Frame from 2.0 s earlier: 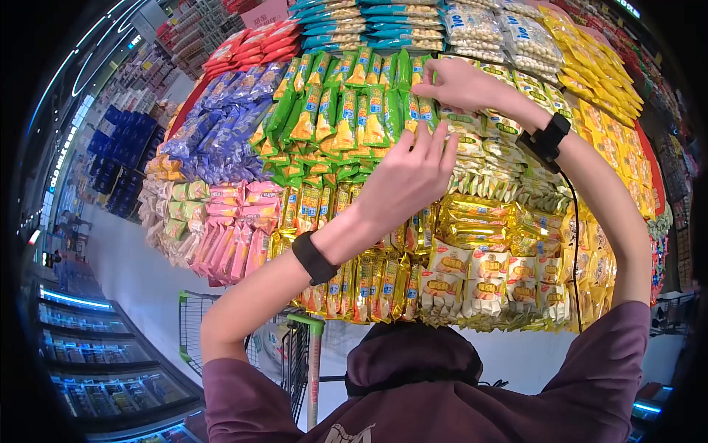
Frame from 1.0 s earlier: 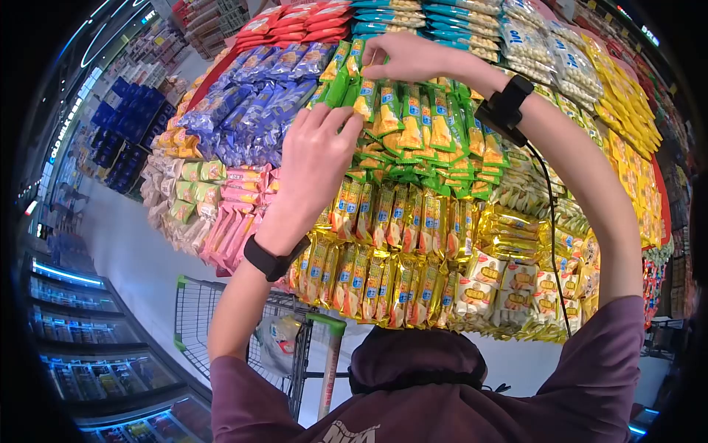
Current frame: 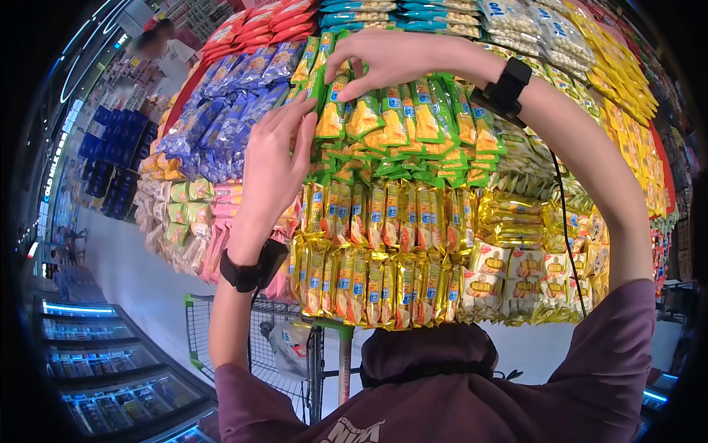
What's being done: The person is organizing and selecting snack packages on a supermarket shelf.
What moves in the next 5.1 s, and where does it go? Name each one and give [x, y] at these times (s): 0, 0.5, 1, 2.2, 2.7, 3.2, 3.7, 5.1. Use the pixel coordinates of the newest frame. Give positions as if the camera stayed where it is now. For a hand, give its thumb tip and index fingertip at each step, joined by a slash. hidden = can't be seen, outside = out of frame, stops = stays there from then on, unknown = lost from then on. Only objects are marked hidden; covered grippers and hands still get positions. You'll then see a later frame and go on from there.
green and yellow snack packet: [333, 110] [332, 107] [362, 95] [362, 95] [362, 95] [378, 98] [377, 106] [370, 106]
left hand: [312, 119]/[311, 102] [320, 120]/[312, 99] [366, 138]/[367, 122] [386, 145]/[394, 130] [389, 147]/[399, 131] [377, 133]/[369, 105] [358, 151]/[375, 129] [407, 156]/[410, 127]
right hand: [343, 104]/[336, 79] [339, 96]/[332, 80] [355, 74]/[359, 67] [385, 81]/[383, 71] [387, 89]/[383, 82] [368, 74]/[366, 66] [360, 77]/[358, 72] [422, 51]/[415, 47]

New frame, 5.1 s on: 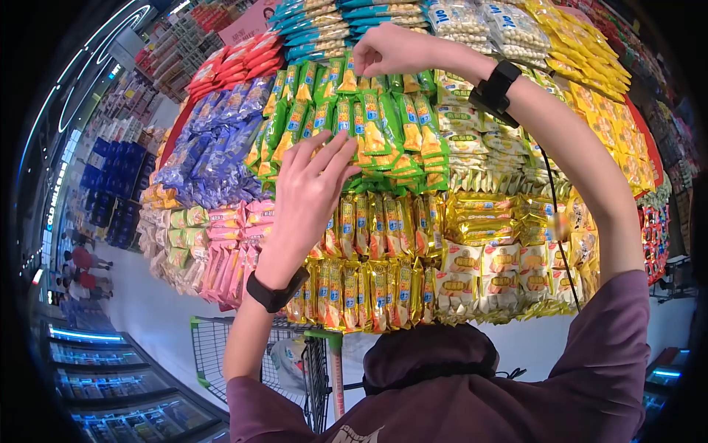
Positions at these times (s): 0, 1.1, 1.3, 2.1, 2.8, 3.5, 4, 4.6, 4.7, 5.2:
green and yellow snack packet: [290, 131] [295, 127] [293, 130] [306, 131] stops
green and yellow snack packet: [272, 131] [272, 131] [272, 131] [274, 130] [265, 134] [277, 138] [280, 138] [287, 133] stops
left hand: [354, 170]/[351, 143] [294, 163]/[286, 141] [295, 161]/[290, 144] [286, 153]/[274, 137] [280, 148]/[264, 142] [292, 155]/[281, 130] [280, 165]/[281, 130] [280, 164]/[282, 128] [280, 163]/[283, 127] [276, 162]/[290, 124]
right hand: [367, 72]/[362, 69] [314, 98]/[302, 99] [303, 104]/[295, 102] [296, 100]/[296, 89] [269, 109]/[283, 97] [285, 108]/[291, 97] [282, 111]/[290, 100] stops

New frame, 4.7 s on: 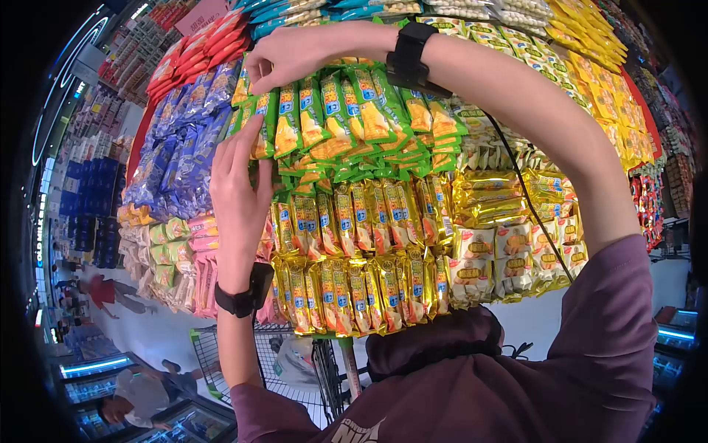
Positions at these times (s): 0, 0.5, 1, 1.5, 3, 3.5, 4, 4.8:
green and yellow snack packet: [264, 125] [264, 126] [266, 123] [265, 124] [272, 106] stops
left hand: [259, 161]/[258, 118] [255, 161]/[267, 113] [258, 162]/[267, 114] [262, 161]/[266, 117] [297, 153]/[283, 118] [301, 153]/[282, 120] unknown
right hand: [256, 96]/[266, 82] [256, 100]/[268, 82] [254, 95]/[265, 80] [269, 100]/[268, 81] [291, 59]/[270, 58] [316, 33]/[296, 31] [321, 30]/[344, 36] [286, 46]/[300, 39]

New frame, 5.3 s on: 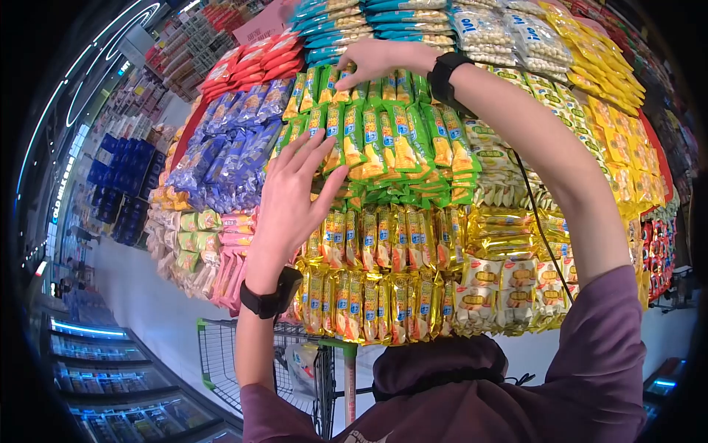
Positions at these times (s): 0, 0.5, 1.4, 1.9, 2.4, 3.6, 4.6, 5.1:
right hand: [335, 86]/[339, 59] [418, 81]/[409, 56] [413, 60]/[421, 56] [413, 58]/[427, 60] [407, 58]/[423, 61] [427, 71]/[435, 67] [449, 112]/[459, 106] [446, 90]/[453, 87]

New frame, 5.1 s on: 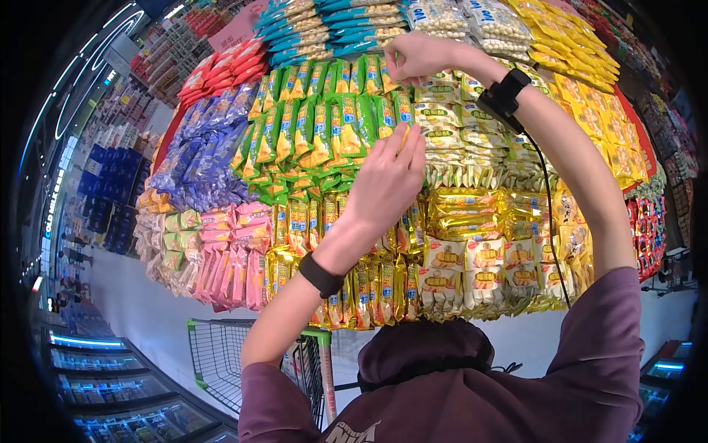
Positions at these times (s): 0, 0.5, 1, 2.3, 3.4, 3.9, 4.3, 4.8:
left hand: [414, 162]/[418, 138] [416, 157]/[415, 137] [419, 175]/[413, 139] [256, 193]/[238, 173] [262, 132]/[244, 122] [259, 139]/[247, 128] [271, 134]/[261, 130] [292, 164]/[275, 133]
right hand: [393, 78]/[401, 74] [381, 90]/[378, 70] [383, 109]/[379, 77] [276, 182]/[261, 149] [386, 280]/[361, 244] [377, 271]/[349, 236] [368, 269]/[342, 235] [388, 194]/[380, 147]

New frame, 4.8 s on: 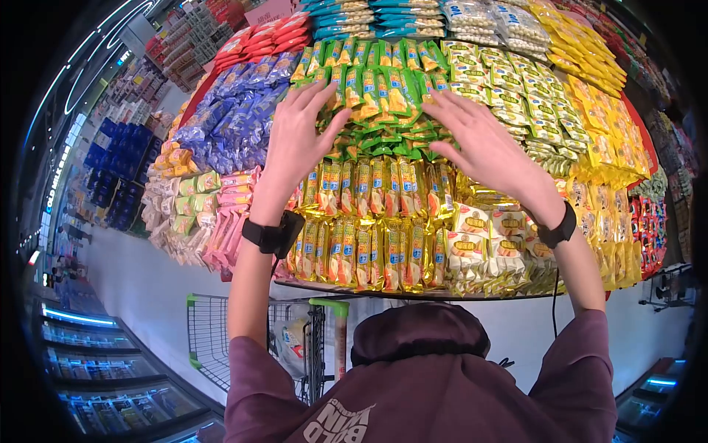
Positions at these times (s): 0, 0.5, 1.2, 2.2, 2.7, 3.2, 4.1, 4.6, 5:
left hand: [345, 112]/[331, 83] [387, 128]/[381, 86] [423, 133]/[420, 93] [479, 124]/[493, 113] [516, 136]/[517, 110] [515, 137]/[518, 112] [515, 139]/[522, 110] [518, 143]/[519, 111] [525, 178]/[533, 149]
right hand: [434, 146]/[429, 105] [429, 127]/[432, 85] [466, 132]/[466, 81] [519, 123]/[524, 117] [513, 87]/[510, 70] [517, 89]/[502, 71] [509, 72]/[497, 63] [559, 107]/[548, 96] [598, 159]/[590, 140]

